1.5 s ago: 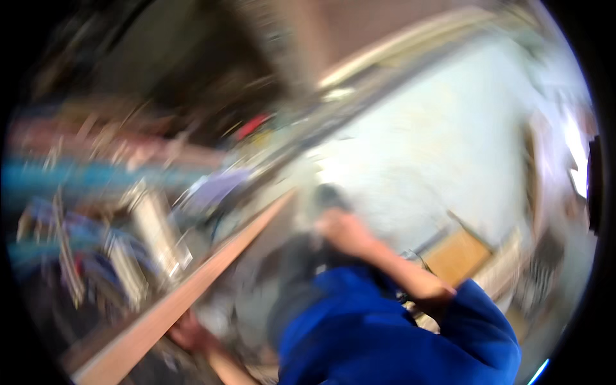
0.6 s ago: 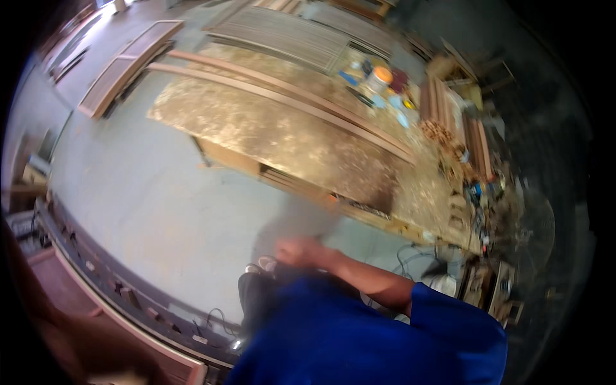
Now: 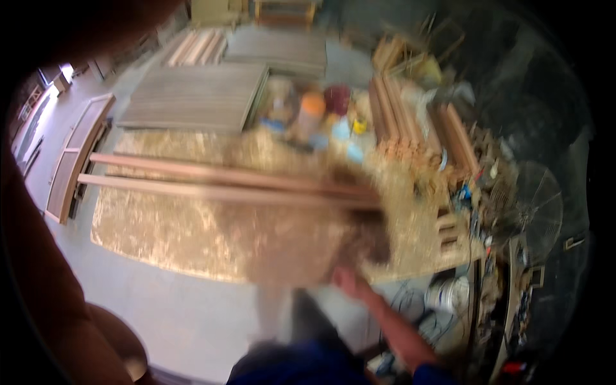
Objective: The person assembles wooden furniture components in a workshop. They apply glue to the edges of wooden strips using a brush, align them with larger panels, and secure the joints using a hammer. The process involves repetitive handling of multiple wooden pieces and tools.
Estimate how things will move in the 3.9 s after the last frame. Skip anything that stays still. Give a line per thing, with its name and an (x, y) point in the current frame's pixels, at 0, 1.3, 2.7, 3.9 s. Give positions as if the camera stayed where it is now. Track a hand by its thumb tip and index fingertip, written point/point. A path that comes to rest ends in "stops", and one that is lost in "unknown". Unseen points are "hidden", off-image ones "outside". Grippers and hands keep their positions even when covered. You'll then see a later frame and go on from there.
long grooved wooden strip: (226, 193) (352, 237) (420, 212) (356, 232)
left hand: (325, 129)/(309, 2) (201, 232)/(211, 232) (380, 181)/(381, 137) (302, 245)/(309, 229)
right hand: (333, 282)/(335, 280) (404, 249)/(404, 240) (427, 239)/(406, 190) (396, 239)/(397, 241)

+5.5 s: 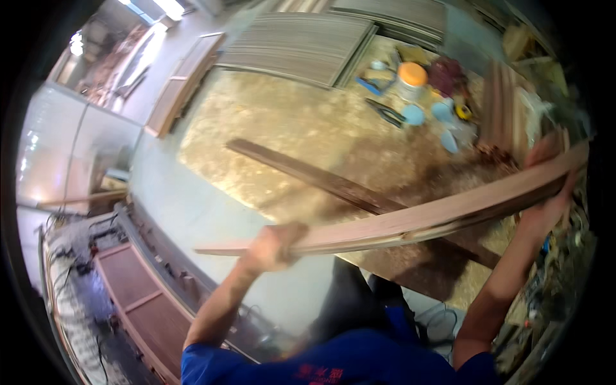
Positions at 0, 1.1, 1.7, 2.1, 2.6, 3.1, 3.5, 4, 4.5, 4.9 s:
long grooved wooden strip: (404, 226) (365, 252) stops
short grooved wooden strip: hidden hidden (533, 153) (533, 153) (531, 161) (541, 176) (555, 181) (517, 225) (391, 314) (410, 275)
bunch of short wooden strips: hidden hidden (564, 183) (564, 183) (564, 183) (568, 189) (567, 191) (515, 223) (422, 261) (437, 265)
left hand: (293, 250)/(300, 231) (330, 240)/(338, 233) (474, 290)/(477, 277) (522, 243)/(524, 235) (534, 201)/(528, 200) (542, 219)/(534, 212) (554, 230)/(551, 225) (541, 270)/(529, 252) (386, 306)/(389, 302) (418, 274)/(422, 269)
right hand: (567, 170)/(544, 142) (459, 304)/(460, 304) (542, 218)/(545, 213) (531, 193)/(531, 191) (560, 218)/(562, 215) (569, 205)/(571, 203) (567, 215)/(564, 214) (520, 306)/(536, 277) (455, 283)/(457, 271) (454, 299)/(458, 282)

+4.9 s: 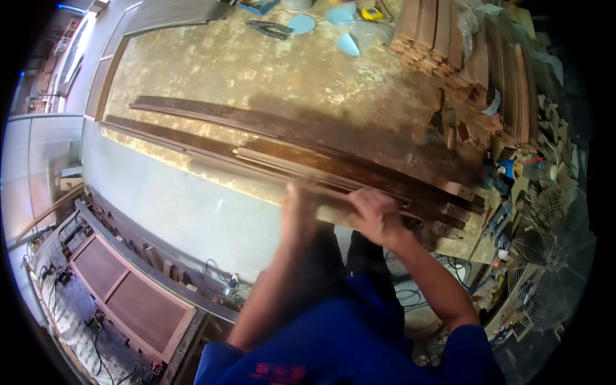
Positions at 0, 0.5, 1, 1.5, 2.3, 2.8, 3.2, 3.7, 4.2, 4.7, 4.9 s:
short grooved wooden strip: (279, 188) (325, 182) (337, 188) (329, 187) (322, 186) stops
bunch of short wooden strips: (318, 175) (333, 168) (341, 176) (334, 174) (329, 176) stops
blue glue cup: (507, 168) (507, 168) (507, 168) (507, 168) (507, 168) (507, 168) (508, 170) (518, 184) (492, 172) (484, 166) (484, 163)
red-handled glue brush: (526, 162) (526, 162) (526, 162) (526, 162) (526, 162) (526, 162) (522, 156) (551, 180) (537, 181) (523, 177) (523, 175)
left hand: (288, 186)/(303, 182) (310, 187)/(300, 173) (340, 191)/(349, 169) (333, 184)/(345, 166) (345, 185)/(351, 169) (489, 173)/(493, 161) (496, 179)/(503, 155) (508, 194)/(514, 170) (481, 183)/(482, 161) (472, 176)/(477, 160) (474, 175)/(480, 157)
right hand: (354, 219)/(353, 196) (370, 190)/(370, 179) (400, 209)/(410, 197) (396, 209)/(403, 199) (419, 211)/(422, 206) (475, 218)/(481, 209) (466, 219)/(469, 209) (531, 180)/(533, 177) (532, 184)/(530, 184) (525, 183)/(523, 180) (525, 182)/(523, 178)

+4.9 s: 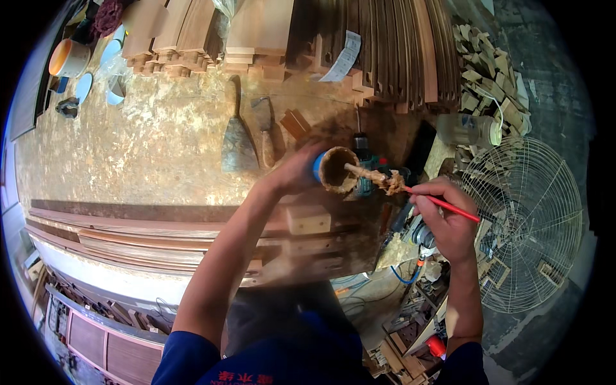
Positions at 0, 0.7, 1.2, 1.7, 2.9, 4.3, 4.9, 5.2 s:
long grooved wooden strip: (183, 224) (183, 224) (193, 228) (219, 252) (178, 260) (194, 251) (200, 256) (202, 256)
red-handled glue brush: (409, 190) (397, 193) (416, 193) (452, 254) (457, 267) (471, 317) (436, 296) (436, 295)
left hand: (331, 183)/(339, 151) (270, 245)/(267, 222) (269, 252)/(268, 233) (234, 283)/(249, 267) (207, 297)/(221, 277) (256, 301)/(227, 281) (264, 310)/(219, 289) (262, 306)/(225, 287)
right hand: (420, 198)/(415, 191) (407, 192)/(403, 189) (423, 183)/(419, 186) (456, 246)/(450, 247) (428, 252)/(421, 256) (440, 313)/(441, 309) (411, 279)/(406, 285) (411, 280)/(406, 286)

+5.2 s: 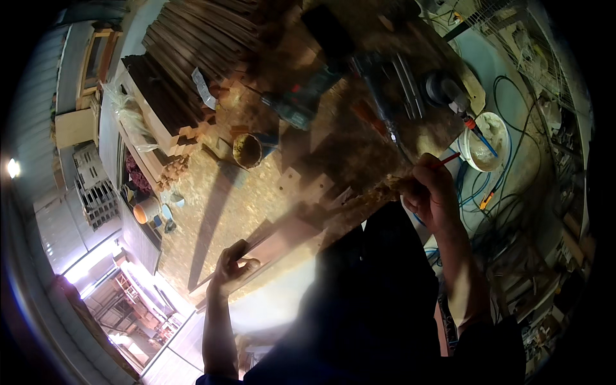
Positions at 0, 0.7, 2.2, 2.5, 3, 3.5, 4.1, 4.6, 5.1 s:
long grooved wooden strip: (268, 246) (284, 244) (250, 238) (250, 238) (250, 238) (250, 238) (252, 240) (248, 243) (245, 244)
red-handled glue brush: (400, 181) (418, 167) (254, 126) (255, 126) (208, 273) (177, 296) (169, 298) (173, 301) (172, 305)
left hand: (261, 260)/(245, 256) (278, 260)/(264, 247) (296, 268)/(288, 261) (296, 281)/(287, 275) (266, 317)/(259, 312) (208, 305)/(212, 304) (194, 291)/(201, 290) (189, 299)/(195, 297) (188, 299)/(195, 297)
right hand: (416, 168)/(419, 178) (443, 144)/(449, 151) (248, 118)/(253, 115) (243, 108)/(250, 111) (199, 270)/(200, 271) (171, 294)/(172, 294) (164, 297)/(166, 297) (171, 300)/(171, 301) (171, 306)/(171, 306)

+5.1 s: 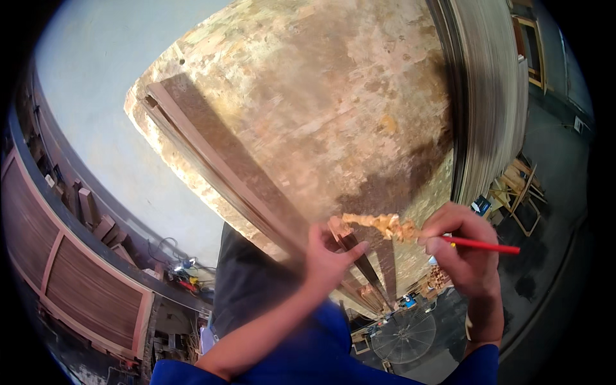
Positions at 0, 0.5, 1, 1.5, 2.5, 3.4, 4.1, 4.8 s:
long grooved wooden strip: (366, 267) (373, 270) (398, 255) (395, 250) (409, 208) (376, 246) (348, 261) (341, 255)
red-handled glue brush: (424, 235) (415, 220) (386, 164) (410, 183) (339, 278) (406, 219) (402, 207) (436, 238)
left hand: (366, 244)/(340, 228) (369, 246)/(339, 234) (375, 254)/(350, 241) (376, 249)/(347, 239) (374, 245)/(345, 232) (365, 241)/(339, 232) (357, 243)/(335, 226) (345, 231)/(326, 216)
right hand: (427, 241)/(428, 239) (426, 217)/(425, 213) (388, 137)/(400, 147) (414, 158)/(424, 167) (354, 279)/(332, 284) (423, 218)/(420, 217) (406, 210)/(405, 211) (444, 241)/(446, 240)

